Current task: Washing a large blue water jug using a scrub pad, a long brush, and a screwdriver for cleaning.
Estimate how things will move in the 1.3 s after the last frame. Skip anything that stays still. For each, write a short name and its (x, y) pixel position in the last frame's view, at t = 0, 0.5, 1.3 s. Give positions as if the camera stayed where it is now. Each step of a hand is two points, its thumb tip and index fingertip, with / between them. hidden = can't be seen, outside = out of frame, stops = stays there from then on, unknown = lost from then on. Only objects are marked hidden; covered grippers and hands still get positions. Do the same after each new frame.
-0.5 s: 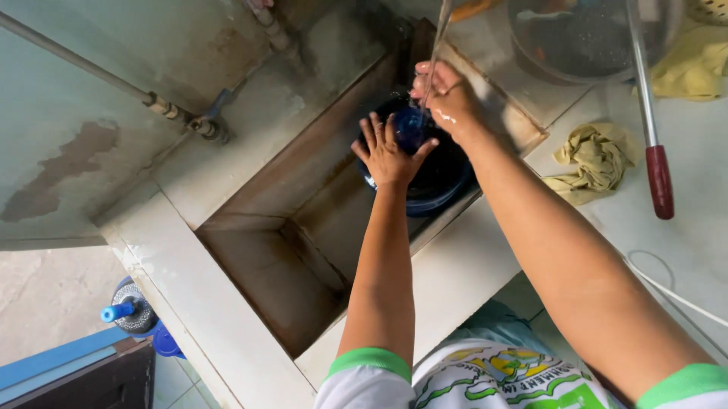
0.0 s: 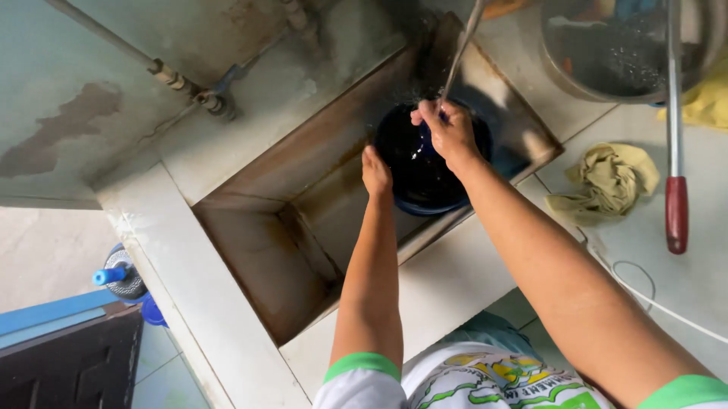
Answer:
left hand: (376, 145)/(370, 140) (450, 146)/(421, 121) (448, 132)/(423, 121)
right hand: (422, 104)/(418, 117) (447, 114)/(447, 105) (444, 130)/(481, 120)

